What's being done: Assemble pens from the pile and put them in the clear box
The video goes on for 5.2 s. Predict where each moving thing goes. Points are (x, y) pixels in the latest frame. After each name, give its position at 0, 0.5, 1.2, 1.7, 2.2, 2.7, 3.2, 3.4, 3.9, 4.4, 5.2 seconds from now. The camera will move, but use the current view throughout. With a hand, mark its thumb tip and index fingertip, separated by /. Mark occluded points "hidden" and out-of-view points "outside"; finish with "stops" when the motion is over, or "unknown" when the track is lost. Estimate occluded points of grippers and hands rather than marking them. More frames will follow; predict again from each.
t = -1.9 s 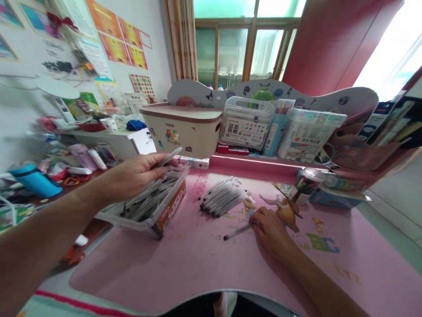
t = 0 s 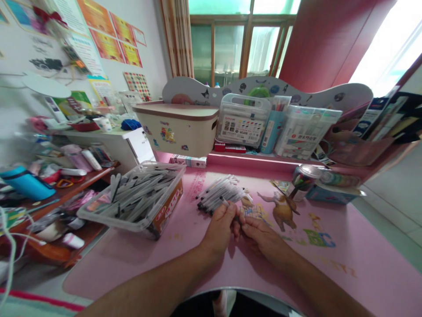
translucent pen barrel: (232, 212) (232, 211) (233, 212) (228, 209) (232, 243) (234, 209) (234, 207) (233, 207) (232, 207) (233, 206) (211, 194)
left hand: (237, 201)/(241, 218) (239, 203)/(241, 218) (239, 202)/(238, 214) (231, 196)/(230, 200) (252, 226)/(251, 237) (242, 209)/(243, 207) (234, 199)/(235, 205) (234, 199)/(236, 205) (234, 199)/(235, 205) (234, 199)/(235, 205) (204, 184)/(213, 189)
right hand: (239, 223)/(238, 236) (241, 225)/(240, 236) (238, 223)/(241, 234) (243, 221)/(239, 221) (252, 209)/(256, 230) (254, 203)/(259, 220) (252, 207)/(254, 222) (250, 210)/(252, 214) (252, 206)/(253, 220) (250, 207)/(253, 222) (249, 219)/(254, 227)

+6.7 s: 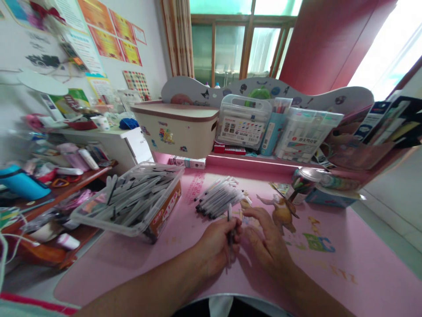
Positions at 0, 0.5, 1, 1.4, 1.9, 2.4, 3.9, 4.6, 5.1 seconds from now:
translucent pen barrel: (230, 225) (143, 161) (96, 165) (89, 167) (100, 175) (112, 185) stops
thin black ink refill: (229, 242) (137, 169) (94, 196) (92, 201) stops
translucent pen with black tip: hidden hidden hidden hidden hidden hidden hidden (243, 227) (256, 248)
left hand: (236, 220)/(239, 222) (153, 172)/(156, 179) (109, 171)/(114, 175) (113, 175)/(120, 177) unknown
right hand: (249, 229)/(243, 216) (252, 223)/(245, 221) (252, 224)/(245, 222) (251, 225)/(244, 224) (250, 226)/(243, 225) (250, 227)/(242, 226) (257, 219)/(251, 213) (269, 205)/(261, 194) (252, 183)/(254, 177)

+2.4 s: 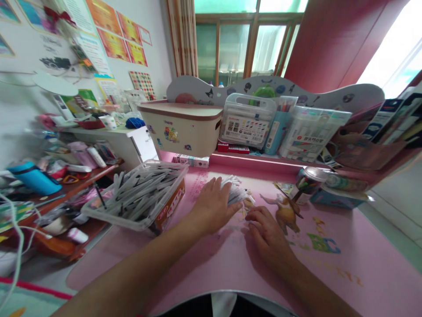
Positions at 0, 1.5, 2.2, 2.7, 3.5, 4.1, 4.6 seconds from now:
translucent pen with black tip: hidden hidden (246, 226) (259, 247) (251, 230) (230, 210) (230, 210)
left hand: (242, 204)/(235, 189) (242, 234)/(242, 232) (232, 234)/(237, 234) (239, 261)/(242, 256) (241, 239)/(246, 238) (245, 221)/(243, 219) (229, 199)/(229, 204)
right hand: (253, 225)/(245, 225) (261, 218)/(255, 212) (273, 204)/(264, 193) (255, 183)/(257, 177) (256, 218)/(255, 216) (251, 209)/(248, 216) (245, 224)/(242, 226)

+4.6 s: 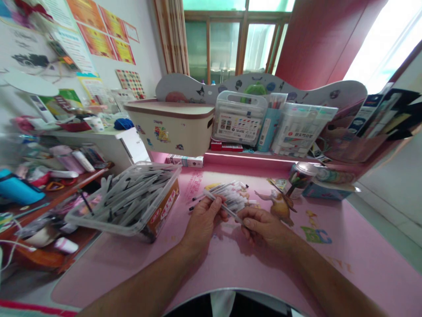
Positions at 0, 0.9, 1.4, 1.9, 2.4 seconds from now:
left hand: (223, 198)/(224, 202) (239, 216)/(237, 219) (238, 216)/(236, 217) (239, 216)/(236, 217) (236, 211)/(233, 213)
right hand: (241, 221)/(237, 224) (241, 230)/(232, 232) (236, 223)/(236, 236) (237, 223)/(235, 235) (234, 223)/(226, 227)

